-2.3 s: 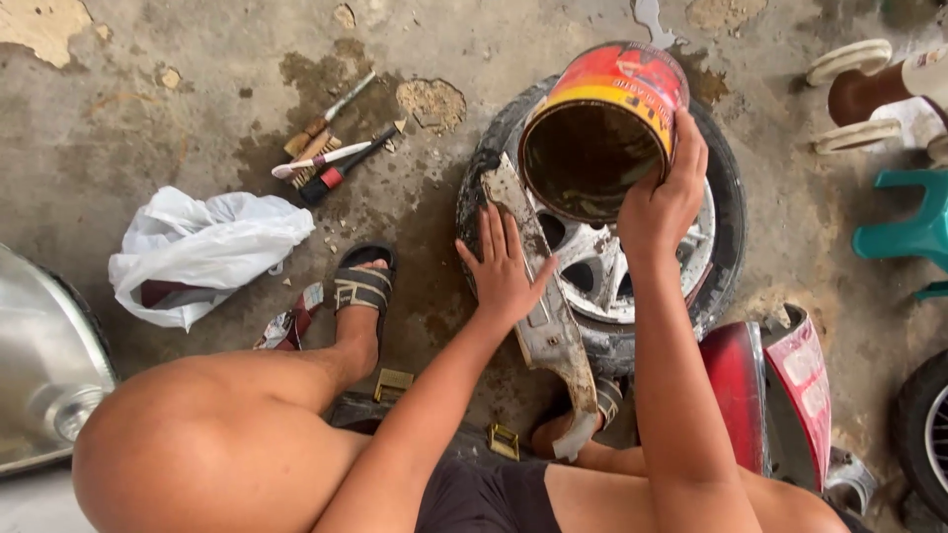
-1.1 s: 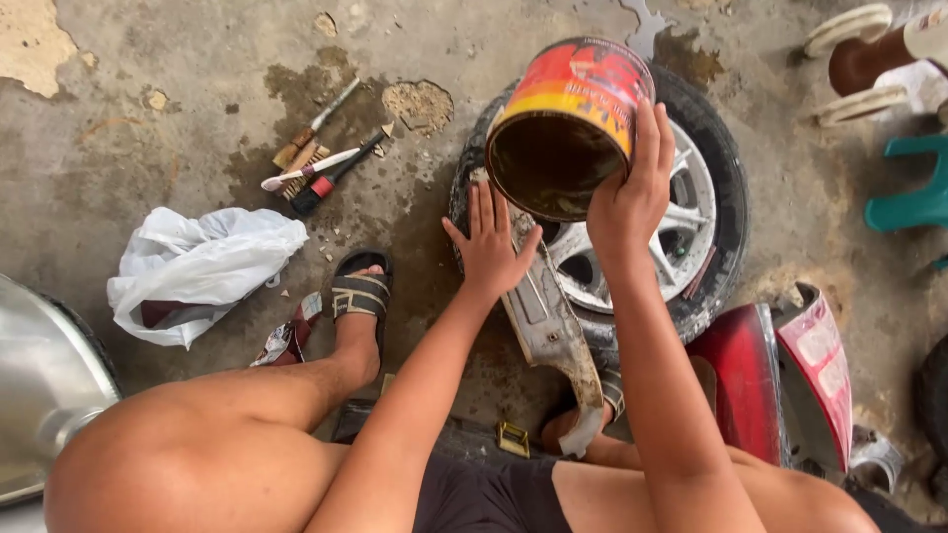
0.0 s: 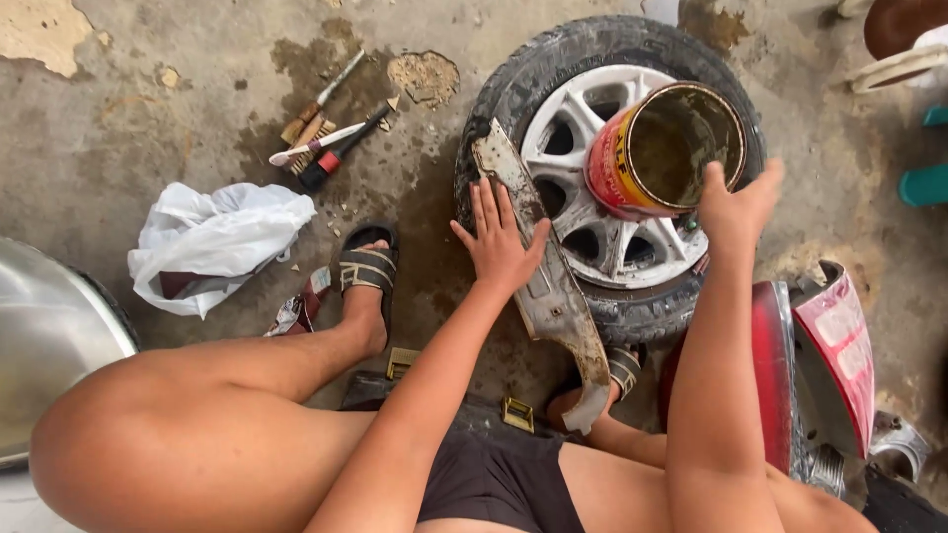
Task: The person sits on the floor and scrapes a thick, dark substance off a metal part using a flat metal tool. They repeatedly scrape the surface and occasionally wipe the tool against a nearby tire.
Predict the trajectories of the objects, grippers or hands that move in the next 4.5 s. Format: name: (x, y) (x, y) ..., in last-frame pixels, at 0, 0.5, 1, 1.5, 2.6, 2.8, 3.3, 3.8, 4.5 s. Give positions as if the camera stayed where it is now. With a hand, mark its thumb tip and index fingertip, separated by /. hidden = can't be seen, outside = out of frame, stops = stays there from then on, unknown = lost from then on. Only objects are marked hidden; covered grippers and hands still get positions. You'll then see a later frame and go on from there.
long rusty metal chain guard: (545, 278) (533, 262) (530, 259) (529, 266) (530, 268) (523, 268) (525, 276) (518, 269) (515, 272)
left hand: (546, 222)/(501, 183) (537, 236)/(500, 195) (536, 236)/(501, 188) (533, 240)/(504, 183) (544, 228)/(511, 172) (539, 202)/(511, 156) (532, 224)/(498, 180) (521, 214)/(477, 166) (524, 217)/(484, 169)
right hand: (717, 157)/(777, 159) (562, 218)/(549, 217) (558, 215)/(547, 213) (553, 215)/(544, 214) (551, 217)/(545, 214) (550, 220)/(541, 216) (553, 219)/(540, 217) (546, 219)/(538, 218) (540, 223)/(531, 224)

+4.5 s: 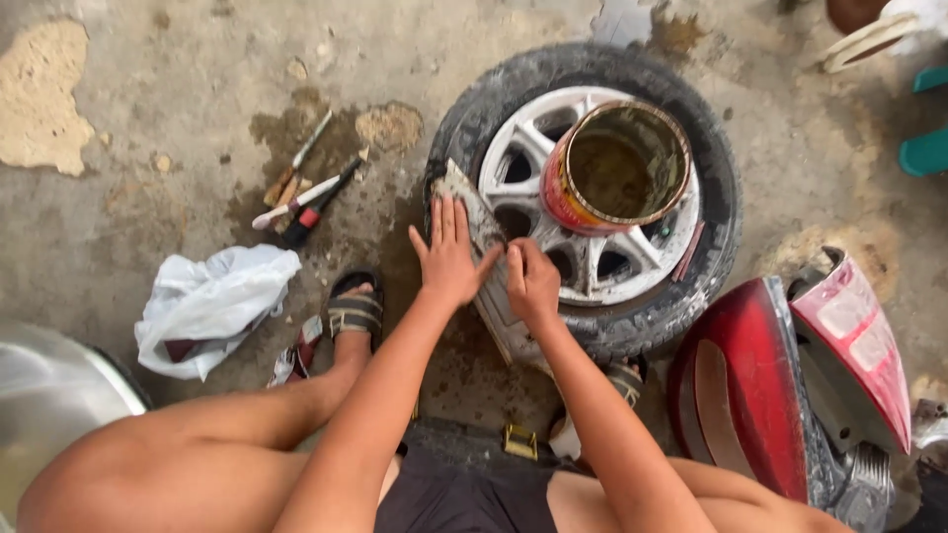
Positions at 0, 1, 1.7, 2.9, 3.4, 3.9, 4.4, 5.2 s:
left hand: (501, 243)/(459, 202) (504, 223)/(448, 185) (504, 219)/(458, 176) (516, 252)/(494, 208) (524, 262)/(489, 221) (521, 326)/(492, 280) (494, 284)/(466, 246) (499, 293)/(450, 256)
right hand: (513, 248)/(507, 249) (517, 248)/(507, 252) (533, 249)/(518, 252) (586, 249)/(546, 261) (584, 255)/(549, 269) (545, 246)/(527, 269) (533, 251)/(525, 266) (529, 254)/(520, 267)

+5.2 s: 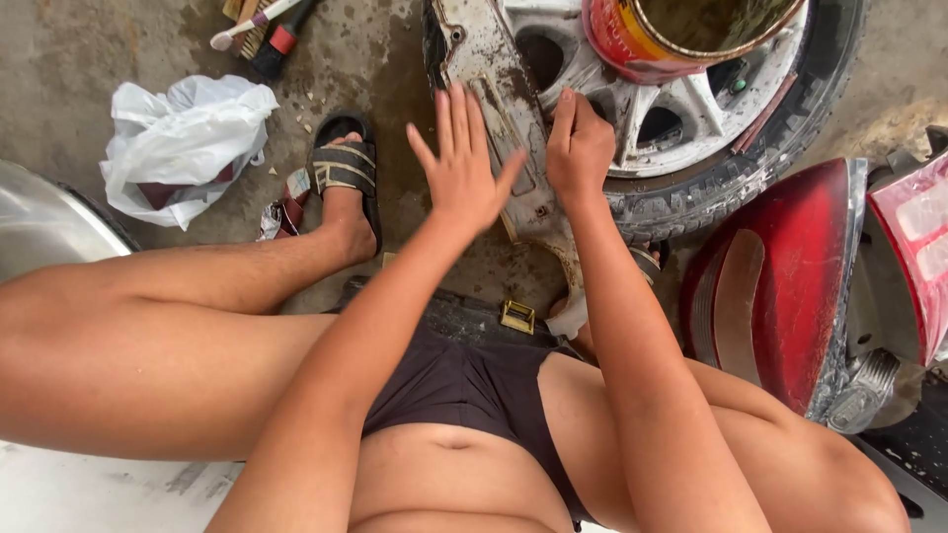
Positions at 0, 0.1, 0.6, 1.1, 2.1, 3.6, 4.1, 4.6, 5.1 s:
long rusty metal chain guard: (521, 160) (523, 157) (519, 147) (525, 148) (518, 139) (523, 137) (521, 138) (519, 148) (519, 152)
left hand: (524, 148)/(468, 94) (529, 135)/(464, 81) (546, 202)/(489, 142) (550, 217)/(500, 154) (550, 209)/(503, 147) (551, 209)/(502, 142) (556, 216)/(503, 150) (561, 224)/(508, 155) (556, 209)/(508, 142)
right hand: (569, 95)/(554, 115) (569, 95)/(553, 112) (572, 94)/(557, 113) (580, 90)/(564, 110) (577, 80)/(562, 113) (582, 80)/(565, 114) (579, 80)/(564, 117) (574, 85)/(558, 109) (571, 90)/(565, 92)

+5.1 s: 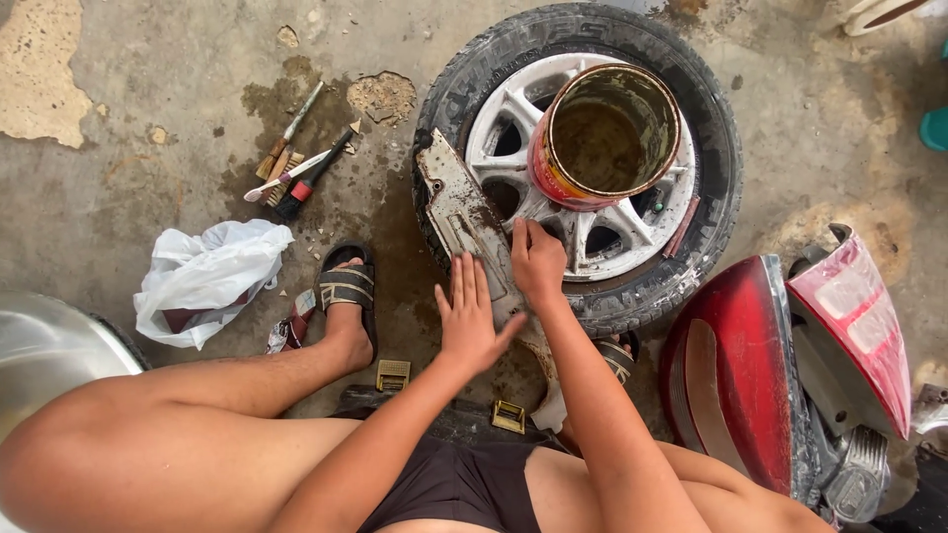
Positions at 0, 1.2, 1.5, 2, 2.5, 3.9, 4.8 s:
left hand: (524, 312)/(481, 261) (522, 293)/(483, 246) (523, 292)/(477, 247) (517, 275)/(473, 233) (503, 252)/(457, 217) (496, 250)/(456, 214) (499, 285)/(455, 251)
right hand: (525, 220)/(522, 222) (529, 222)/(526, 224) (527, 220)/(525, 220) (528, 217)/(520, 232) (529, 216)/(520, 234) (531, 217)/(521, 242) (531, 217)/(521, 242)

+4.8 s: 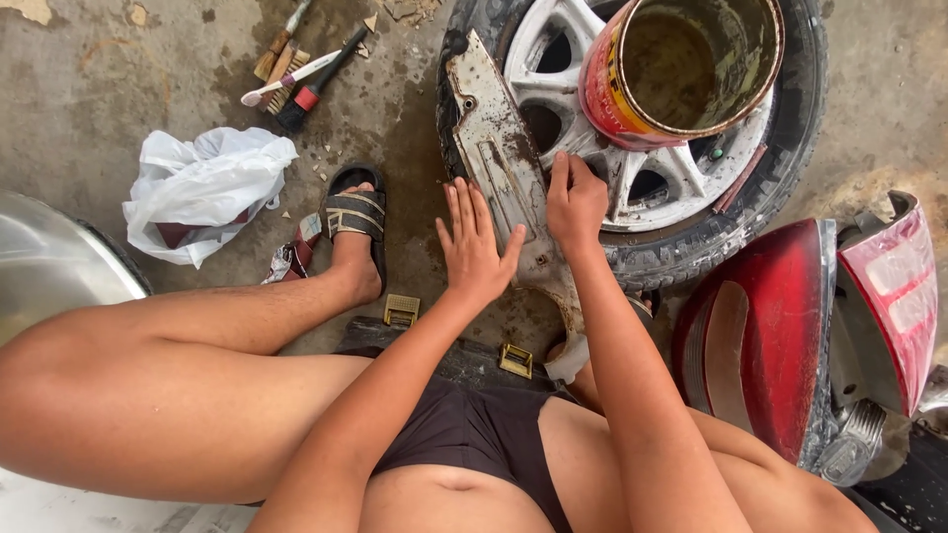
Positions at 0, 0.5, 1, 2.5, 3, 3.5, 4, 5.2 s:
left hand: (521, 226)/(475, 184) (530, 225)/(482, 179) (532, 225)/(482, 182) (560, 268)/(511, 216) (560, 270)/(513, 216) (561, 273)/(515, 218) (568, 270)/(529, 213) (481, 141)/(470, 100)
right hand: (569, 151)/(553, 180) (569, 152)/(554, 184) (567, 151)/(554, 182) (575, 144)/(560, 174) (573, 142)/(564, 173) (575, 142)/(564, 174) (577, 142)/(564, 173) (570, 145)/(561, 155)

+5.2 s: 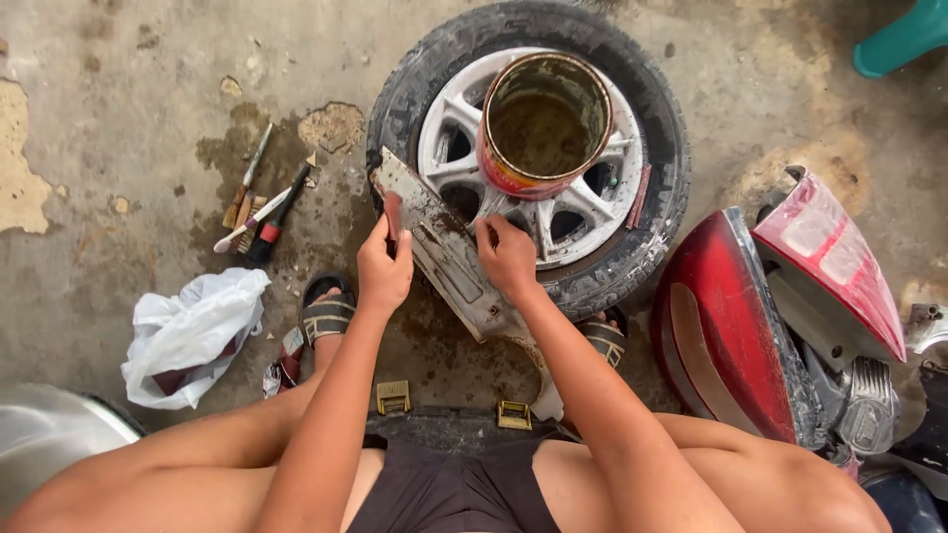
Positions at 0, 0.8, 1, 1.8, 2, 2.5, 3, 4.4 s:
long rusty metal chain guard: (459, 271) (471, 279) (466, 269) (483, 251) (483, 245) (501, 243) (552, 244) (562, 268)
reddish-brown piece of sandpaper: (393, 213) (517, 223) (561, 231) (546, 282) (544, 288) (558, 297) (609, 283) hidden
left hand: (406, 234)/(390, 205) (425, 214)/(407, 197) (395, 188)/(365, 176) (442, 174)/(405, 166) (438, 169)/(411, 152) (481, 173)/(475, 163) (575, 229)/(546, 192) (506, 276)/(481, 295)
right hand: (482, 219)/(480, 228) (515, 221)/(512, 221) (544, 231)/(571, 260) (539, 316)/(539, 282) (532, 312)/(540, 286) (550, 310)/(561, 291) (602, 298)/(605, 280) (612, 282)/(665, 204)

